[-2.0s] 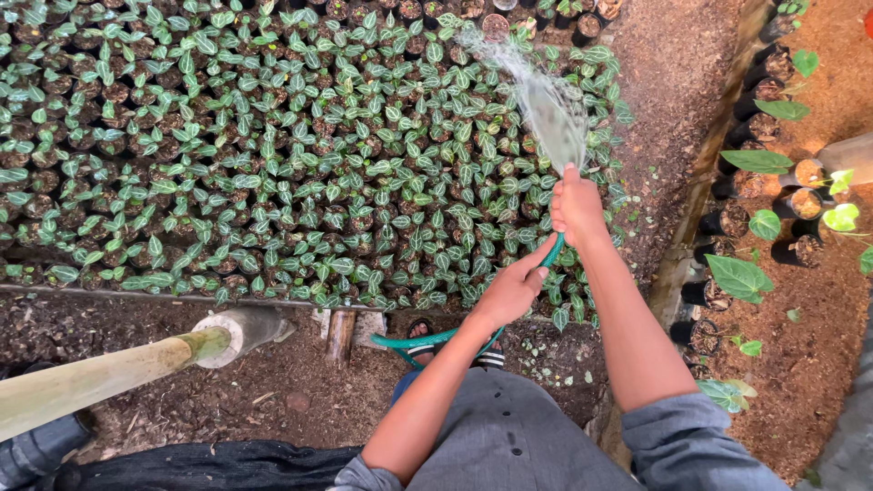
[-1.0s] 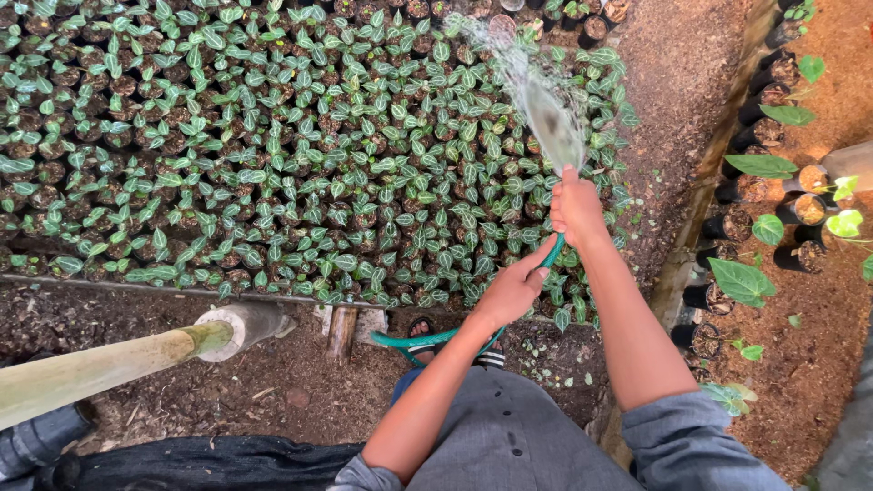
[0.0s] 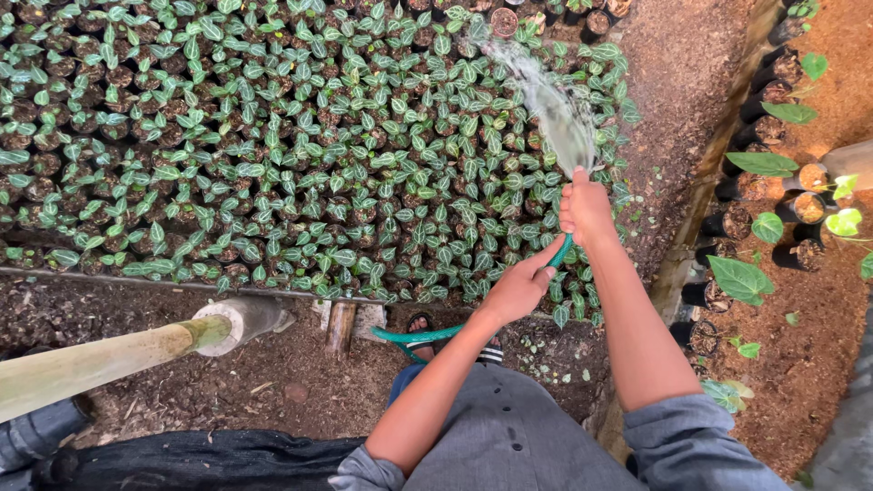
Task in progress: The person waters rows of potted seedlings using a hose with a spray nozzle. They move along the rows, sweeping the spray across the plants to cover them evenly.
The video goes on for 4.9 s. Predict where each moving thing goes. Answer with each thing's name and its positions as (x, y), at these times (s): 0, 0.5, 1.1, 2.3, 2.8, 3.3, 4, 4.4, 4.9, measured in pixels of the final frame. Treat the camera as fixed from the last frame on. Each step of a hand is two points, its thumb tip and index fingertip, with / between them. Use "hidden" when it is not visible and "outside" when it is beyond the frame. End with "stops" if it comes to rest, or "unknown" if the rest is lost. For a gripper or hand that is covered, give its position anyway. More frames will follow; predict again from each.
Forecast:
green garden hose: (562, 252) (563, 255) (563, 255) (563, 262) (563, 262) (564, 263) (564, 265) (562, 280) (562, 281)
left hand: (551, 272)/(562, 235) (552, 276)/(563, 239) (552, 276)/(563, 240) (551, 282)/(562, 247) (553, 283)/(563, 247) (552, 283)/(562, 248) (550, 287)/(561, 251) (549, 299)/(560, 266) (550, 302)/(560, 268)
right hand: (581, 166)/(573, 194) (579, 174)/(570, 200) (580, 175)/(571, 201) (578, 184)/(569, 208) (578, 186)/(570, 210) (577, 187)/(569, 211) (576, 191)/(568, 215) (573, 206)/(567, 229) (573, 208)/(566, 231)

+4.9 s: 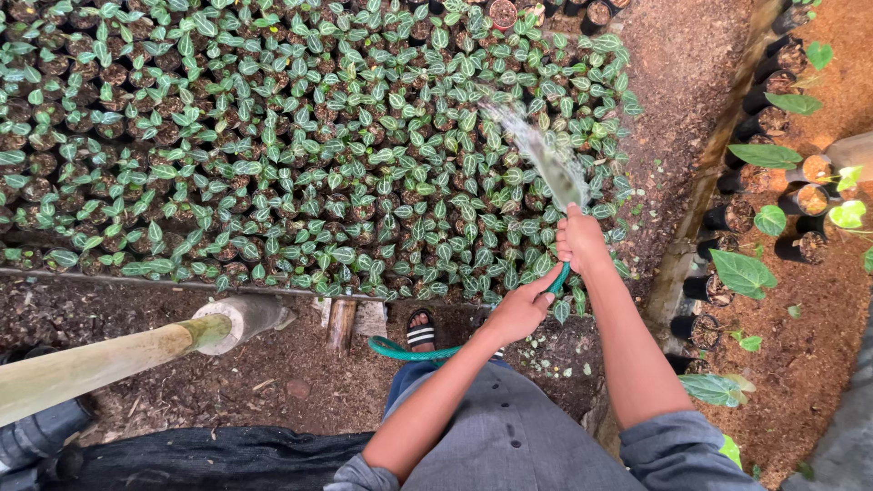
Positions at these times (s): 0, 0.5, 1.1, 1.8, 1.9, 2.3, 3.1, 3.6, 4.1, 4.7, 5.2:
green garden hose: (562, 277) (562, 278) (559, 289) (549, 310) (549, 311) (548, 312) (546, 332) (547, 335) (545, 344) (546, 350) (556, 351)
left hand: (550, 298)/(560, 264) (549, 299)/(559, 264) (546, 310)/(559, 276) (537, 332)/(549, 297) (536, 332)/(548, 299) (537, 333)/(548, 299) (534, 351)/(545, 318) (535, 356)/(547, 323) (535, 363)/(546, 329) (537, 370)/(548, 337) (551, 374)/(560, 340)
right hand: (572, 203)/(565, 226) (572, 204)/(564, 226) (572, 217)/(564, 240) (562, 238)/(554, 261) (562, 238)/(553, 261) (561, 240)/(552, 262) (559, 261)/(553, 283) (560, 265)/(554, 287) (557, 271)/(550, 292) (555, 279)/(549, 301) (561, 276)/(557, 298)

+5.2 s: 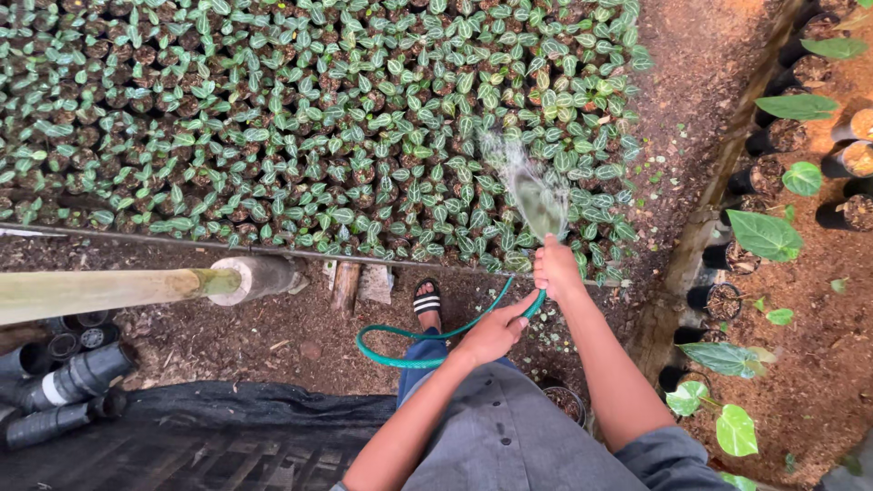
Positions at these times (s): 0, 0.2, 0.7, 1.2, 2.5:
green garden hose: (535, 306) (532, 314) (526, 341) (516, 353) (498, 386)
left hand: (523, 323)/(535, 292) (522, 333)/(535, 300) (516, 362)/(528, 328) (503, 377)/(517, 343) (474, 406)/(495, 374)
right hand: (549, 234)/(543, 256) (545, 242)/(541, 264) (538, 265)/(534, 290) (534, 278)/(526, 302) (538, 308)/(525, 332)

